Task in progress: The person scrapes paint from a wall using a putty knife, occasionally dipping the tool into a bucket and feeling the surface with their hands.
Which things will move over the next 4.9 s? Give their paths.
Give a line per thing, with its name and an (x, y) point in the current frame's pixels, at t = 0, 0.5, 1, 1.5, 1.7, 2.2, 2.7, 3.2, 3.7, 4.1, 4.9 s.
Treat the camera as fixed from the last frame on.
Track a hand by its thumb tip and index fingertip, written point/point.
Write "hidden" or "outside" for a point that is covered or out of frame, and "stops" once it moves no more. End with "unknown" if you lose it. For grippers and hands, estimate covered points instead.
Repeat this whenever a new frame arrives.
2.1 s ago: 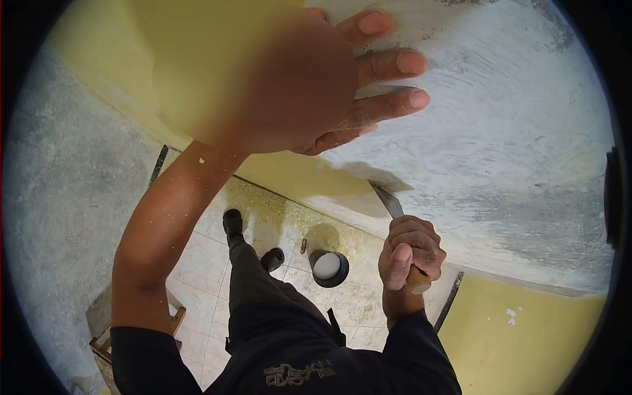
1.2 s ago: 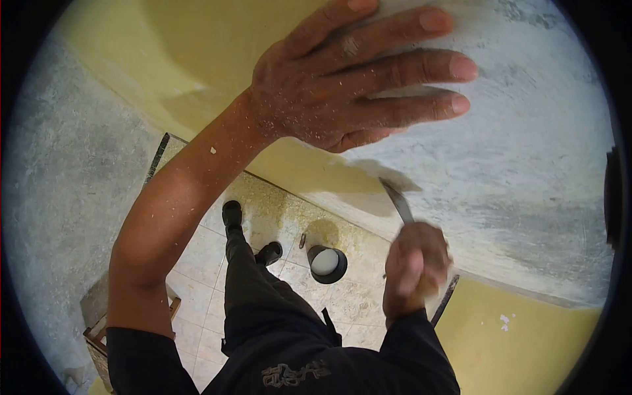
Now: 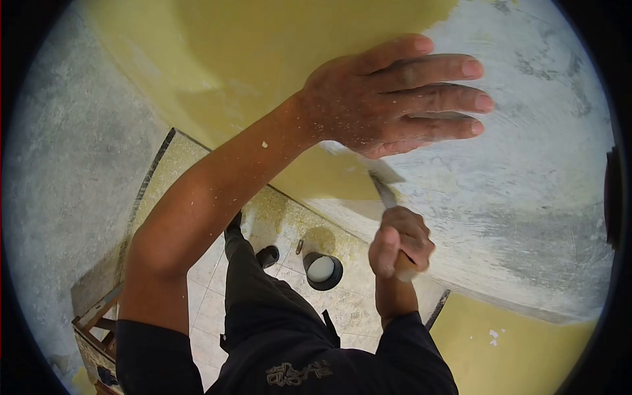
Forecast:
metal putty knife with wooden handle: (394, 216) (389, 211) (364, 195) (352, 194) (365, 196) (376, 205) (367, 208) (357, 202) (356, 204) (367, 202) (427, 235)
left hand: (430, 132)/(473, 126) (433, 130)/(467, 128) (434, 129)/(468, 128) (437, 128)/(467, 128) (435, 127)/(468, 127) (430, 129)/(464, 129) (434, 127)/(463, 127) (435, 126)/(463, 128) (436, 123)/(469, 124) (437, 132)/(466, 128) (419, 126)/(454, 119)
right hand: (386, 213)/(390, 225) (377, 211)/(376, 221) (357, 204)/(362, 218) (342, 204)/(351, 218) (353, 208)/(361, 220) (358, 211)/(362, 226) (345, 206)/(352, 223) (332, 202)/(341, 216) (332, 201)/(339, 216) (360, 209)/(365, 222) (414, 241)/(418, 253)

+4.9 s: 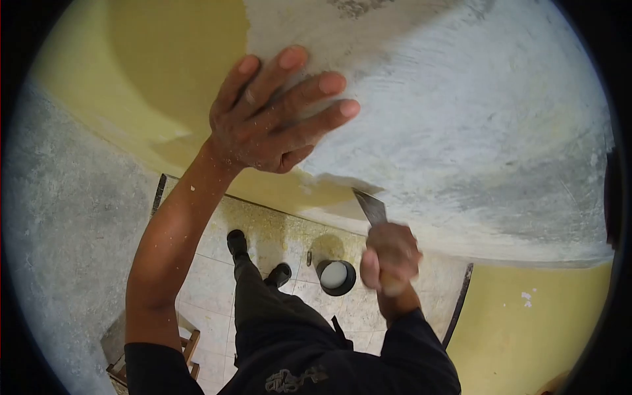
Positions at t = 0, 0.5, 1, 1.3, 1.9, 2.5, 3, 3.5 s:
metal putty knife with wooden handle: (380, 229) (372, 217) (365, 215) (366, 221) (340, 210) (348, 211) (351, 213) (327, 205)
right hand: (366, 239)/(374, 249) (362, 244)/(371, 256) (347, 229)/(358, 244) (347, 227)/(355, 241) (331, 226)/(340, 239) (330, 220)/(338, 232) (329, 222)/(339, 238) (312, 218)/(322, 231)

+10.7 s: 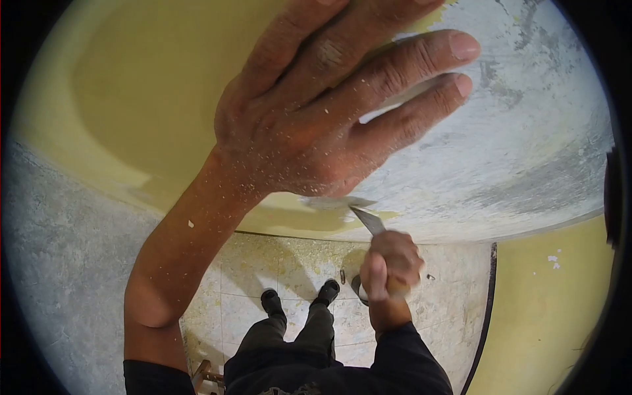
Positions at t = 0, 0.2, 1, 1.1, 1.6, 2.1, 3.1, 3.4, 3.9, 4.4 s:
metal putty knife with wooden handle: (381, 239) (388, 245) (383, 237) (381, 238) (393, 299) (388, 289) (370, 273) (365, 260) (344, 249) (333, 241)
left hand: (409, 89)/(429, 75) (411, 89)/(432, 75) (418, 103)/(442, 82) (417, 115)/(446, 81) (343, 249)/(368, 222) (348, 260)/(348, 251) (318, 225)/(311, 210) (365, 255)/(366, 244) (337, 230)/(340, 246) (335, 221)/(330, 238)
right hand: (371, 252)/(379, 264) (373, 264)/(383, 277) (374, 247)/(384, 258) (369, 251)/(377, 263) (417, 303)/(415, 302) (416, 312)/(418, 299) (375, 278)/(364, 282) (363, 272)/(370, 257) (342, 244)/(334, 256) (335, 236)/(321, 245)

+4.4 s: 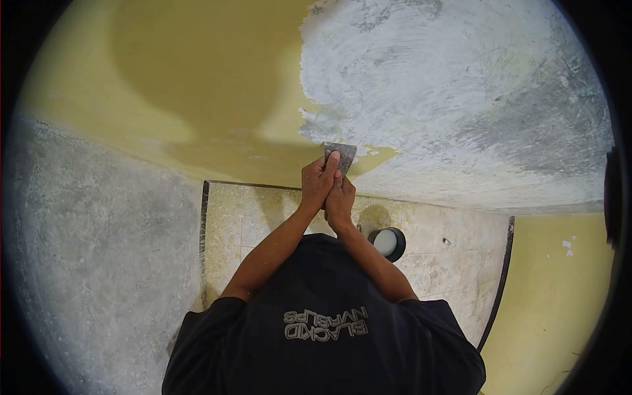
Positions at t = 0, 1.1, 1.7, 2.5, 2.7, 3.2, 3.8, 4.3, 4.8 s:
left hand: (336, 156)/(333, 174) (339, 149)/(335, 165) (343, 142)/(337, 160) (339, 147)/(337, 168) (340, 143)/(340, 164) (336, 143)/(339, 164) (330, 150)/(332, 169) (331, 150)/(331, 167) (329, 146)/(328, 165)
right hand: (338, 171)/(325, 181) (339, 166)/(330, 173) (339, 164)/(326, 175) (339, 170)/(334, 177) (341, 166)/(335, 175) (339, 165)/(334, 170) (332, 169)/(324, 170) (333, 168)/(327, 170) (328, 168)/(320, 170)

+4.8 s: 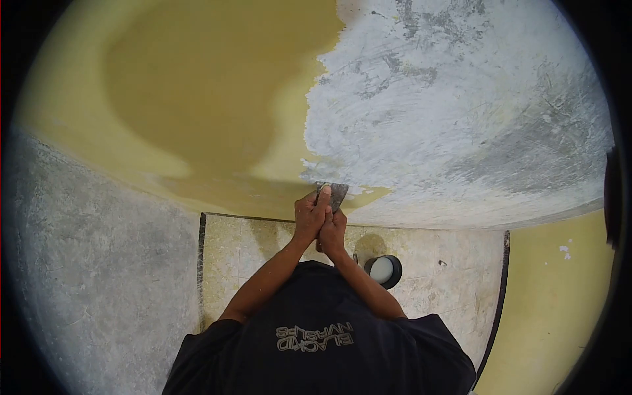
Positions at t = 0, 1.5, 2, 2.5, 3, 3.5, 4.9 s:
metal putty knife with wooden handle: (327, 211) (347, 213) (346, 212) (358, 214) (357, 214) (361, 211) (374, 211)
left hand: (327, 188)/(326, 205) (343, 194)/(343, 214) (345, 192)/(345, 211) (359, 197)/(358, 214) (358, 195)/(357, 213) (361, 191)/(361, 211) (370, 194)/(374, 209)
right hand: (326, 207)/(318, 209) (344, 208)/(339, 208) (343, 206)/(335, 206) (356, 210)/(347, 220) (355, 208)/(345, 220) (356, 206)/(349, 218) (373, 207)/(369, 216)

